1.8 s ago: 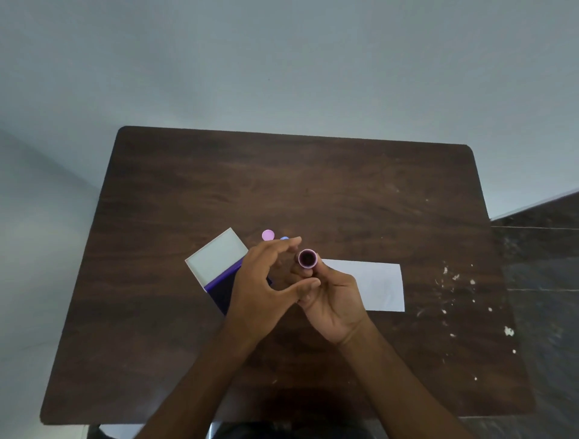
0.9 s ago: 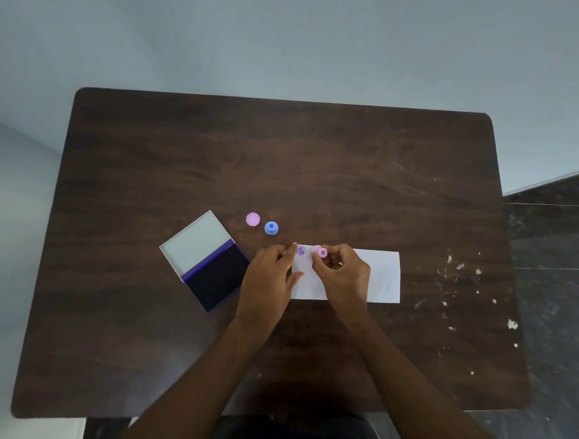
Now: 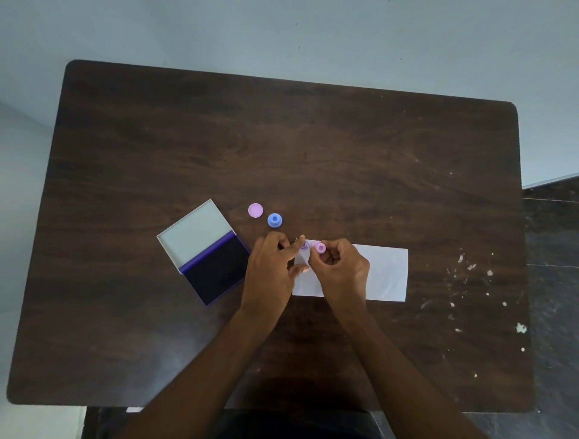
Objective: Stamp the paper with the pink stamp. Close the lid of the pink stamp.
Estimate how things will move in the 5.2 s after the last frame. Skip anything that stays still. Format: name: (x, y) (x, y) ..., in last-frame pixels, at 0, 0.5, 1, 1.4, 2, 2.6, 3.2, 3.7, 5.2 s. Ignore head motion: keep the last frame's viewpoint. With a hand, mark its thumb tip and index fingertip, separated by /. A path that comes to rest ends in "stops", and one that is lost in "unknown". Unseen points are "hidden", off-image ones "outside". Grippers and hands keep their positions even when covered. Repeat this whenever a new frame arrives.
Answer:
pink stamp: (319, 247) (318, 246) (318, 247) (318, 247) (343, 243) (332, 236) (331, 236) (335, 236) (338, 252)
round pink stamp cap: (255, 210) (255, 210) (255, 210) (255, 210) (255, 210) (255, 210) (256, 210) (258, 210) (323, 249)
left hand: (305, 265)/(297, 236) (306, 264)/(297, 235) (304, 265)/(296, 236) (307, 264)/(297, 235) (309, 261)/(296, 229) (279, 255)/(267, 242) (258, 213)/(245, 191) (267, 210)/(257, 201) (329, 254)/(311, 230)
right hand: (309, 248)/(321, 250) (307, 246)/(320, 252) (307, 246)/(319, 251) (307, 246)/(319, 250) (345, 240)/(339, 236) (336, 241)/(318, 234) (332, 241)/(314, 233) (337, 241)/(318, 232) (351, 254)/(331, 245)

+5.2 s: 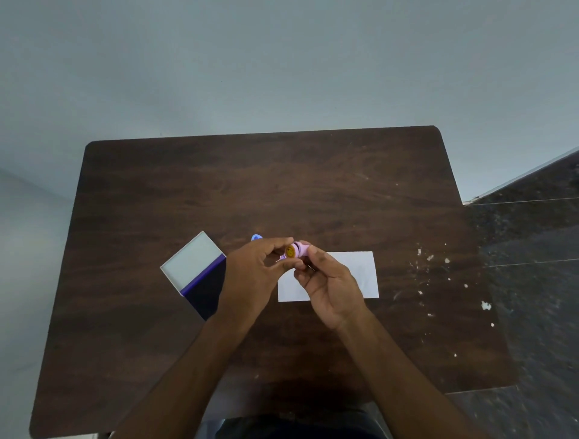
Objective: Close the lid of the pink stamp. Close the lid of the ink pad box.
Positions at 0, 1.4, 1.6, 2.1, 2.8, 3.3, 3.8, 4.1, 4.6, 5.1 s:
pink stamp: (301, 250) (262, 225) (248, 228) stops
round pink stamp cap: (291, 251) (251, 225) (240, 230) (241, 234) hidden hidden (242, 236) stops
white and purple ink pad box: (201, 273) (201, 273) (201, 273) (201, 273) (193, 276) (191, 277) (201, 289) stops
left hand: (294, 251)/(281, 238) (228, 264)/(222, 245) (212, 269)/(208, 253) (183, 280)/(184, 266) (164, 290)/(161, 281) (160, 297)/(165, 279) (177, 299)/(182, 306) (189, 304)/(191, 307) (191, 305)/(182, 302) (190, 302)/(179, 298)
right hand: (310, 248)/(296, 245) (260, 221)/(263, 217) (245, 224)/(250, 220) (241, 225)/(248, 231) (213, 244)/(207, 238) (218, 240)/(203, 243) (228, 257)/(230, 263) (234, 264)/(235, 270) (237, 264)/(235, 264) (235, 265)/(234, 262)

